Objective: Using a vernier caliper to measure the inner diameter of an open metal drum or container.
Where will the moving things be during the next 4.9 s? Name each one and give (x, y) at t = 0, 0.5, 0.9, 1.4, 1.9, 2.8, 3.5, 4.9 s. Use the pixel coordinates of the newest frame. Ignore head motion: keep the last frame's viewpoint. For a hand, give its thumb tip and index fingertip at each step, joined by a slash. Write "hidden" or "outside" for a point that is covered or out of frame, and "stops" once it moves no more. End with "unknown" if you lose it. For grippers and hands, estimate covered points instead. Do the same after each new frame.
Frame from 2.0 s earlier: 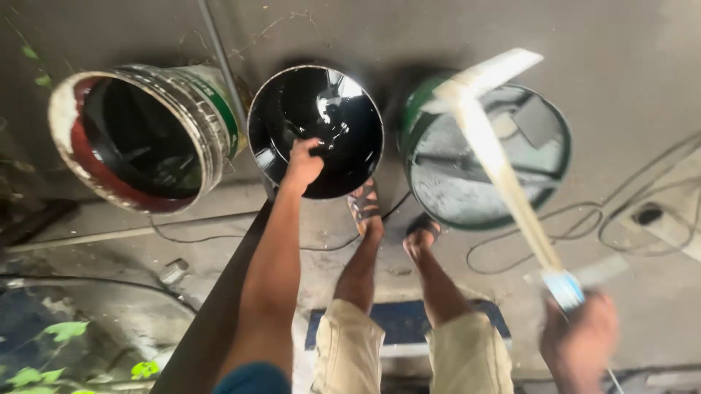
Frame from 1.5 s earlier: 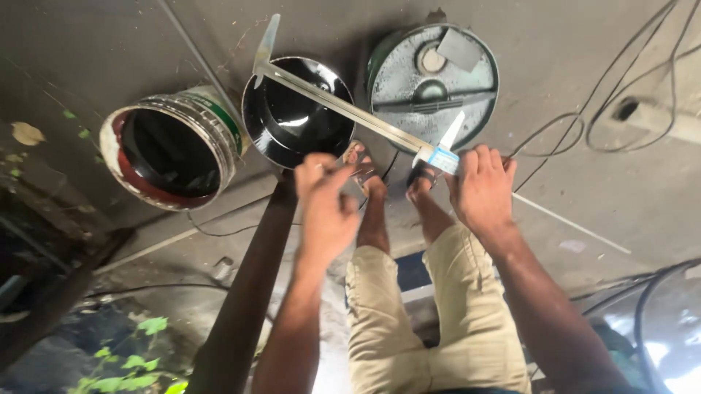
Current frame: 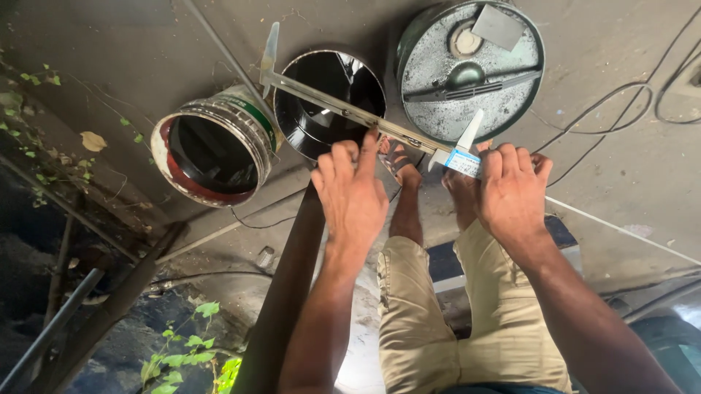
long steel vernier caliper: (396, 132) (480, 122) (458, 126) (419, 136) (420, 143) (421, 137) (449, 133) (449, 150)
left hand: (371, 180)/(370, 132) (336, 127)/(327, 110) (338, 137)/(336, 119) (421, 200)/(435, 169) (417, 193)/(425, 156) (356, 158)/(349, 125) (334, 130)/(333, 109) (367, 161)/(376, 113)
right hand: (469, 177)/(487, 159) (529, 187)/(552, 171) (515, 180)/(533, 162) (486, 181)/(505, 163) (490, 185)/(505, 172) (487, 182)/(504, 163) (510, 177)/(529, 156) (510, 191)/(530, 177)

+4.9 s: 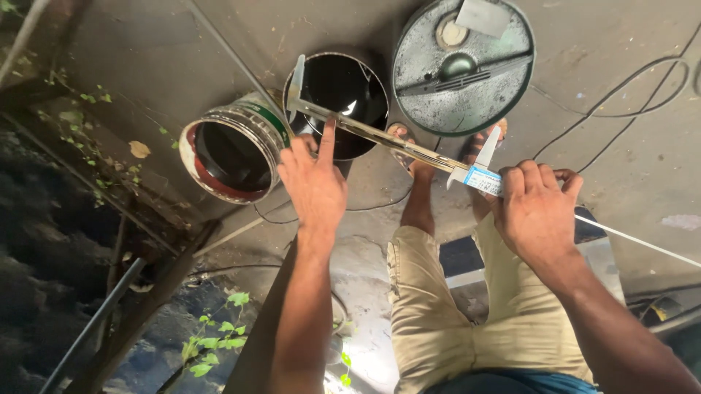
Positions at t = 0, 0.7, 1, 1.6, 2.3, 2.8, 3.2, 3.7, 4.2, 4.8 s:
long steel vernier caliper: (422, 154) (482, 228) (506, 284) outside outside outside (394, 369) (345, 384) (351, 359) (361, 383)
left hand: (333, 171)/(335, 123) (347, 219)/(369, 179) (322, 281)/(325, 275) (521, 309)/(510, 206) outside outside/(344, 388) outside outside outside outside
right hand: (488, 197)/(509, 181) (557, 294)/(596, 272) (596, 359)/(639, 343) outside outside outside (448, 307)/(433, 296) (354, 369)/(344, 367) outside (366, 327)/(360, 318)

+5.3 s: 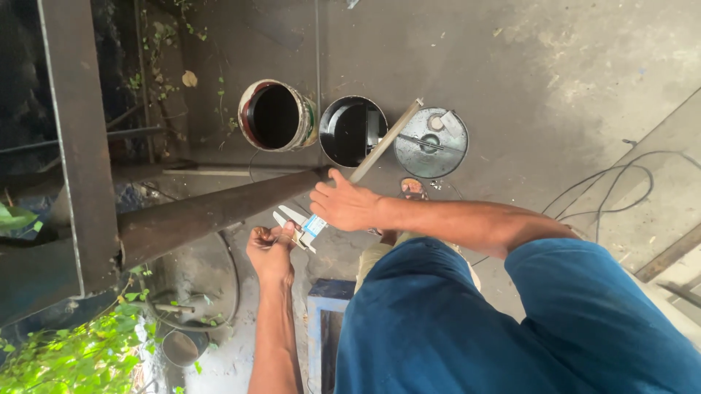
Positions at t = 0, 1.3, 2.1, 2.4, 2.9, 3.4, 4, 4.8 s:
long steel vernier caliper: (359, 172) (356, 164) (342, 171) (366, 162) (375, 157) (372, 159) (377, 161) (396, 164)
left hand: (289, 224)/(271, 231) (289, 219)/(271, 232) (260, 230)/(241, 243) (283, 213)/(267, 224) (292, 209)/(275, 224) (284, 217)/(274, 230) (295, 205)/(276, 220) (299, 210)/(284, 224)
right hand: (325, 215)/(327, 209) (324, 209)/(326, 203) (384, 135)/(383, 125) (351, 180)/(352, 175) (358, 178)/(355, 173) (397, 140)/(399, 133) (369, 176)/(364, 169) (379, 180)/(375, 173)

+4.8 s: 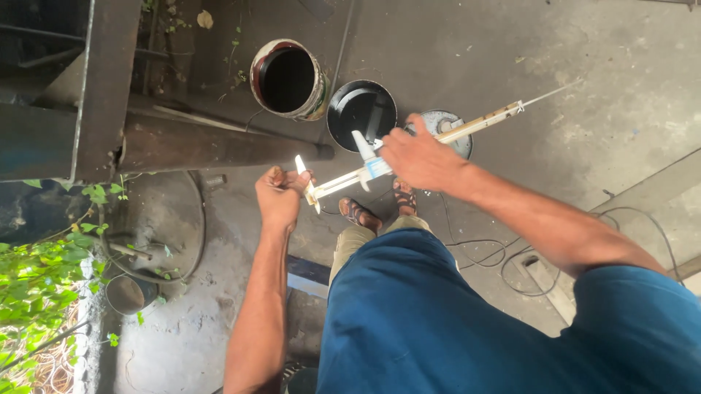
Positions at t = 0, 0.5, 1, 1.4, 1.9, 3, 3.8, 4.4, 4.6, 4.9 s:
long steel vernier caliper: (414, 152) (395, 162) (414, 158) (433, 162) (397, 152) (422, 154) (390, 173) (402, 172) (380, 176) (375, 178)
left hand: (306, 174)/(288, 184) (287, 178)/(267, 187) (304, 167)/(285, 178) (342, 160)/(322, 170) (291, 165)/(270, 173) (324, 158)/(302, 167) (288, 185)/(269, 193) (310, 193)/(291, 202) (283, 205)/(267, 212) (256, 214)/(236, 222)
right hand: (395, 163)/(393, 155) (394, 181)/(392, 161) (432, 164)/(435, 144) (374, 188)/(376, 169) (438, 141)/(438, 135) (377, 171)/(376, 164) (424, 165)/(423, 157) (365, 196)/(364, 189) (399, 172)/(398, 168) (428, 155)/(428, 150)

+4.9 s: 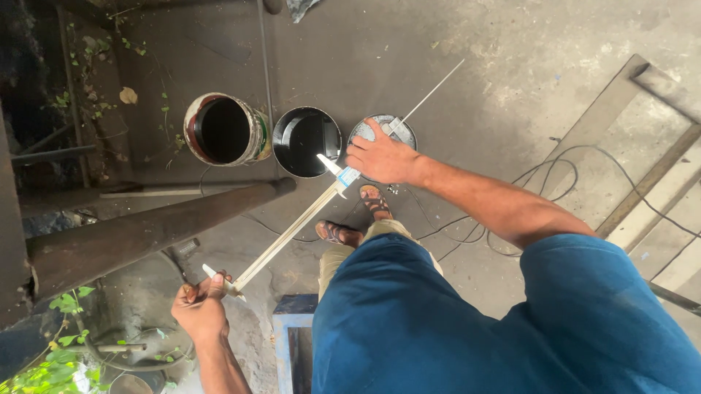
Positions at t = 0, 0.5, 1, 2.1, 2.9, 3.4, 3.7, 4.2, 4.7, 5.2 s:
long steel vernier caliper: (320, 204) (365, 203) (413, 173) (350, 147) (343, 142) (346, 143) (361, 149) (362, 155) (345, 158) (341, 158)
left hand: (216, 276)/(198, 293) (267, 209)/(254, 214) (315, 158)/(309, 152) (325, 166)/(332, 152) (351, 171)/(350, 148) (327, 154)/(324, 145) (314, 167)/(311, 156) (308, 168)/(309, 158) (295, 140)/(306, 122) (304, 150)/(315, 125)
right hand: (360, 167)/(359, 162) (417, 203)/(417, 190) (435, 208)/(444, 199) (375, 175)/(382, 163) (363, 167)/(375, 162) (371, 172)/(379, 162) (385, 178)/(392, 165) (384, 183)/(391, 168) (372, 186)/(380, 175) (367, 187)/(376, 176)

